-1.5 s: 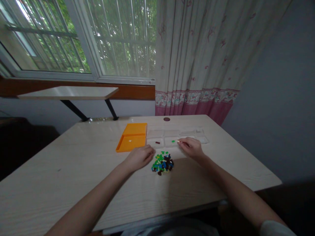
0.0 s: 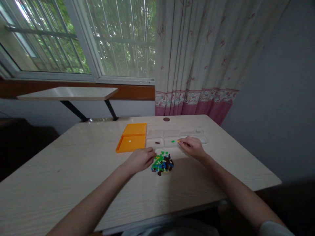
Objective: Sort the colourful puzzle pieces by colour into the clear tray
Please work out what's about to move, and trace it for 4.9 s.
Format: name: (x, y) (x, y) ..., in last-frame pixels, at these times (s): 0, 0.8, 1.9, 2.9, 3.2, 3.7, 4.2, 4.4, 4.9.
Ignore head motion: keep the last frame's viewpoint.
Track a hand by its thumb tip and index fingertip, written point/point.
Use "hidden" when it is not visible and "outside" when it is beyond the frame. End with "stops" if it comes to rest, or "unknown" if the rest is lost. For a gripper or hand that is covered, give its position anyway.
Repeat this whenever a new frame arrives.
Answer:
pale yellow puzzle piece: (178, 141) (202, 137) stops
left hand: (152, 158)/(154, 158) (153, 157)/(155, 156) (157, 158)/(160, 156) (156, 157)/(161, 156) (157, 157)/(161, 157) (160, 157)/(163, 154) (161, 157)/(161, 156) (161, 157)/(161, 156) (160, 156)/(162, 153)
right hand: (180, 143)/(178, 143) (203, 138)/(204, 139) (172, 153)/(165, 151) (166, 155)/(165, 155) (166, 155)/(165, 155) (166, 153)/(166, 154) (167, 154)/(166, 154) (166, 157)/(164, 154) (166, 155)/(165, 152)

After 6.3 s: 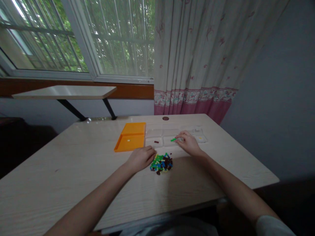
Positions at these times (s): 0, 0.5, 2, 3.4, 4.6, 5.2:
tiny brown puzzle piece: hidden hidden (162, 154) (151, 147) stops
brown puzzle piece: hidden hidden hidden hidden (164, 157) (159, 150)
left hand: (155, 155)/(154, 155) (155, 155)/(154, 156) (159, 154)/(160, 154) (149, 144)/(149, 144) (162, 162)/(163, 160) (156, 151)/(157, 150)
right hand: (177, 141)/(176, 139) (174, 152)/(172, 152) (168, 158)/(168, 157) (173, 170)/(170, 168) (168, 162)/(168, 158) (170, 158)/(170, 156)

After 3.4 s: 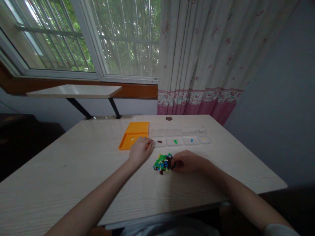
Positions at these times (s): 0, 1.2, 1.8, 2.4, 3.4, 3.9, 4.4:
brown puzzle piece: hidden (167, 157) (162, 149) (157, 141) (156, 140) (154, 143) (154, 143)
left hand: (152, 143)/(152, 143) (166, 161)/(167, 160) (159, 151)/(161, 150) (154, 144)/(155, 143) (153, 143)/(154, 142) (150, 142)/(149, 142) (165, 161)/(164, 160)
right hand: (176, 170)/(173, 168) (171, 162)/(171, 159) (173, 158)/(173, 156) (176, 164)/(174, 165) (176, 167)/(177, 165) (179, 165)/(176, 165) (175, 160)/(174, 159)

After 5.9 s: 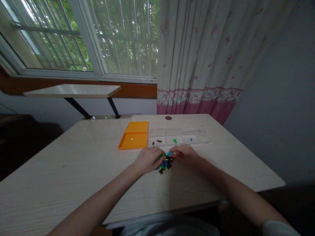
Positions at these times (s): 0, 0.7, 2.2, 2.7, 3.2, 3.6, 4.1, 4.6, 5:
blue puzzle piece: (169, 153) (179, 140) (186, 138) stops
green puzzle piece: hidden hidden hidden hidden hidden (165, 156) (164, 156) (169, 150) (180, 139)
left hand: (164, 158)/(163, 156) (159, 155)/(157, 156) (158, 158)/(159, 158) (160, 159)/(161, 159) (161, 157)/(162, 158) (164, 158)/(163, 159) (162, 158)/(163, 156) (158, 157)/(159, 158) (155, 171)/(153, 166)
right hand: (172, 156)/(170, 153) (181, 142)/(180, 139) (191, 137)/(188, 136) (174, 154)/(171, 154) (169, 157)/(168, 156) (166, 160)/(168, 159) (167, 159)/(167, 156) (171, 152)/(170, 150) (182, 142)/(181, 139)

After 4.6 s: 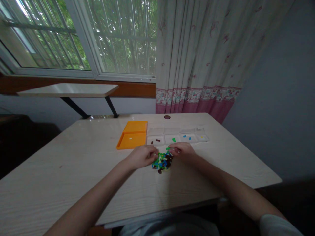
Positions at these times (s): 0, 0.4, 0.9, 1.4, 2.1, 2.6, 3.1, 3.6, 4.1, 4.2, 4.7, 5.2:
green puzzle piece: (168, 149) (179, 138) (179, 138) (177, 138) (176, 142) stops
brown puzzle piece: hidden hidden hidden hidden hidden hidden (163, 156) (163, 157) (164, 153) (165, 152) (155, 139) (155, 139)
left hand: (157, 157)/(157, 157) (154, 170)/(152, 165) (154, 168)/(152, 164) (151, 168)/(152, 165) (153, 166)/(153, 167) (152, 165)/(153, 167) (163, 157)/(160, 161) (163, 159)/(162, 161) (163, 155)/(162, 156) (163, 155)/(163, 155) (152, 142)/(153, 141) (152, 141)/(152, 141)
right hand: (170, 151)/(169, 149) (181, 140)/(179, 138) (181, 140)/(180, 138) (180, 139)/(179, 138) (180, 139)/(178, 138) (176, 143)/(174, 143) (166, 160)/(164, 158) (166, 159)/(165, 158) (167, 156)/(167, 155) (168, 155)/(168, 154) (171, 153)/(169, 151) (171, 158)/(167, 156)

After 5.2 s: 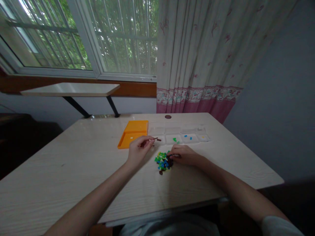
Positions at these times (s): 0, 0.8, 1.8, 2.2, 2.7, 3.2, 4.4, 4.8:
brown puzzle piece: (156, 138) (149, 137) (148, 142) (148, 142) (148, 142) hidden hidden hidden
brown puzzle piece: hidden hidden (167, 153) (167, 153) (167, 152) (158, 140) stops
left hand: (153, 141)/(154, 141) (147, 140)/(147, 139) (166, 155)/(167, 153) (166, 156)/(165, 158) (165, 154)/(165, 153) (155, 144)/(155, 141) stops
right hand: (172, 158)/(168, 156) (172, 158)/(168, 158) (169, 153)/(168, 152) (170, 157)/(167, 153) (169, 156)/(169, 152) (175, 151)/(173, 150) (173, 157)/(171, 156) (173, 157)/(170, 157)

